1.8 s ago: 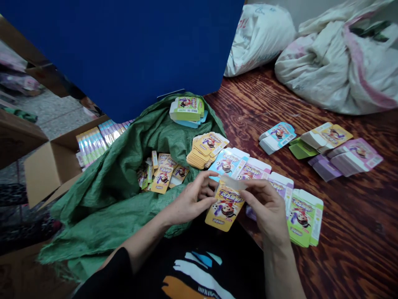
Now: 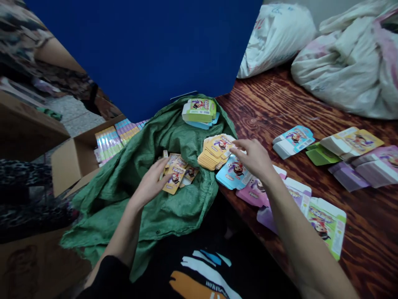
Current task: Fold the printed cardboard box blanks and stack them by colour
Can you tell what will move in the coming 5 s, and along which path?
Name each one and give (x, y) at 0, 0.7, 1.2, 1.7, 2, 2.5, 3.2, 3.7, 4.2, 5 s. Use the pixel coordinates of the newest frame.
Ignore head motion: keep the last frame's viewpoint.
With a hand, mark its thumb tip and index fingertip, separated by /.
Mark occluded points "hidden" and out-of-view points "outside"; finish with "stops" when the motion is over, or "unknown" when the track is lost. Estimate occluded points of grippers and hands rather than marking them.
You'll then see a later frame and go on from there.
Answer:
yellow printed cardboard box: (221, 145) (219, 153) (223, 215) (223, 211) (228, 201) (228, 209) (228, 218) (224, 220) (177, 176) (177, 176)
left hand: (172, 173)/(172, 158) (176, 169)/(180, 155) (237, 239)/(239, 223) (226, 204)/(233, 208) (225, 197)/(225, 182) (226, 206)/(224, 187) (228, 215)/(233, 188) (227, 213)/(234, 196) (171, 159)/(170, 146) (223, 160)/(215, 146)
right hand: (228, 151)/(228, 147) (230, 148)/(232, 147) (248, 205)/(241, 203) (239, 198)/(236, 193) (244, 193)/(241, 192) (245, 195)/(247, 180) (240, 198)/(240, 201) (236, 207)/(230, 204) (238, 179)/(239, 164) (240, 172)/(247, 158)

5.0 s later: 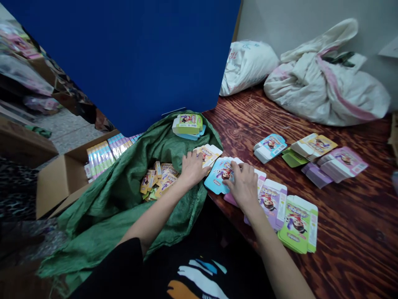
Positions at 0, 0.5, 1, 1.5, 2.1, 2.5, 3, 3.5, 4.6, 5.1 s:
blue printed cardboard box: (222, 174) (239, 174) (239, 188) (228, 200) (232, 205) (232, 211) (224, 208) (226, 213) (221, 211) (222, 214)
left hand: (210, 166)/(202, 154) (209, 168)/(202, 156) (219, 176)/(215, 158) (236, 211)/(236, 207) (229, 197)/(231, 194) (228, 202)/(232, 194) (224, 202)/(225, 186) (225, 205)/(228, 188) (221, 203)/(224, 191) (222, 206)/(226, 193)
right hand: (226, 177)/(230, 163) (248, 170)/(249, 164) (248, 182)/(250, 178) (254, 191)/(247, 194) (245, 194)/(246, 191) (245, 196)/(247, 194) (235, 198)/(234, 199) (239, 194)/(240, 199) (235, 200)/(234, 199) (234, 198)/(237, 203)

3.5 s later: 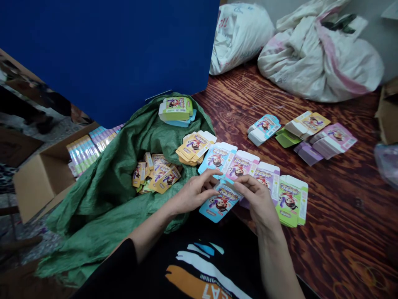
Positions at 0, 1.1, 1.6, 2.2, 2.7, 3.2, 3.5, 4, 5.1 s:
right hand: (234, 181)/(235, 185) (229, 187)/(229, 186) (228, 185)/(232, 189) (236, 183)/(235, 186) (234, 184)/(234, 180) (230, 184)/(231, 186) (229, 187)/(230, 191) (228, 190)/(224, 194) (225, 191)/(221, 187)

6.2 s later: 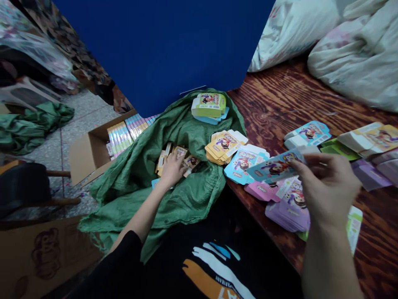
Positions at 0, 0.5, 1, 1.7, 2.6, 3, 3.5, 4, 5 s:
blue printed cardboard box: (276, 167) (245, 205) (248, 206) (253, 207) (251, 215) (250, 212) (243, 212) (170, 160) (174, 166)
blue printed cardboard box: (244, 164) (244, 164) (244, 164) (244, 164) (244, 164) (244, 164) (244, 164) (242, 164) (247, 203)
left hand: (184, 166)/(185, 156) (261, 234)/(259, 216) (253, 199)/(259, 208) (253, 201)/(251, 184) (252, 208)/(253, 186) (252, 204)/(253, 186) (246, 204)/(252, 196) (193, 169)/(194, 152) (259, 203)/(254, 205)
right hand: (287, 158)/(297, 158) (259, 201)/(259, 214) (267, 194)/(258, 190) (272, 194)/(269, 186) (264, 199)/(262, 200) (271, 201)/(262, 196) (260, 206)/(253, 201) (243, 169)/(245, 147) (266, 193)/(255, 188)

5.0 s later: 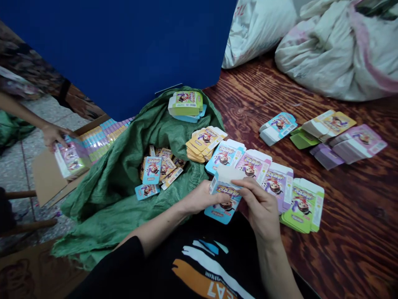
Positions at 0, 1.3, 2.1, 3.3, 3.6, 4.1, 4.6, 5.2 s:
blue printed cardboard box: (225, 198) (223, 203) (222, 206) (151, 176) (148, 193) stops
blue printed cardboard box: (225, 156) (225, 156) (225, 156) (225, 156) (222, 160) (222, 193) (222, 194) (230, 197)
left hand: (234, 197)/(233, 199) (220, 195)/(227, 179) (219, 195)/(226, 177) (163, 160)/(162, 141) (206, 177)/(215, 160) (234, 220)/(236, 199) (225, 187)/(230, 189) (222, 189)/(229, 178)
right hand: (241, 186)/(231, 182) (235, 187)/(237, 186) (237, 196)/(231, 192) (223, 162)/(227, 147) (235, 155)/(236, 152) (228, 186)/(229, 200) (240, 180)/(233, 177) (248, 181)/(249, 167)

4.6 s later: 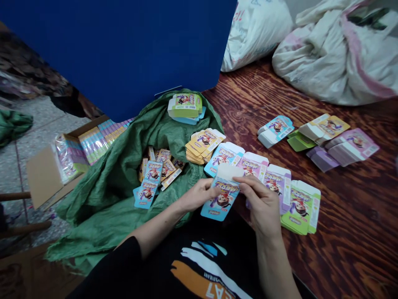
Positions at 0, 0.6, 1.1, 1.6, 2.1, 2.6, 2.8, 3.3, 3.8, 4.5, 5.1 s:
blue printed cardboard box: (221, 197) (229, 200) (227, 203) (227, 205) (216, 209) (157, 168) (160, 175) stops
blue printed cardboard box: (224, 157) (224, 157) (224, 157) (224, 157) (224, 157) (220, 162) (227, 157) (231, 206) (237, 199) (256, 181) (267, 178)
left hand: (225, 190)/(229, 191) (222, 191)/(228, 181) (222, 195)/(230, 182) (222, 195)/(227, 180) (215, 195)/(224, 190) (161, 165)/(163, 151) (197, 182)/(203, 167) (238, 243)/(245, 204) (247, 213)/(246, 204) (263, 187)/(258, 189) (252, 174)/(262, 167)
right hand: (240, 182)/(233, 180) (247, 183)/(248, 169) (237, 191)/(240, 185) (240, 191)/(236, 189) (234, 193)/(226, 189) (222, 161)/(223, 149) (242, 156)/(240, 156) (245, 205)/(238, 211) (254, 192)/(246, 183) (265, 178)/(262, 171) (273, 171)/(272, 172)

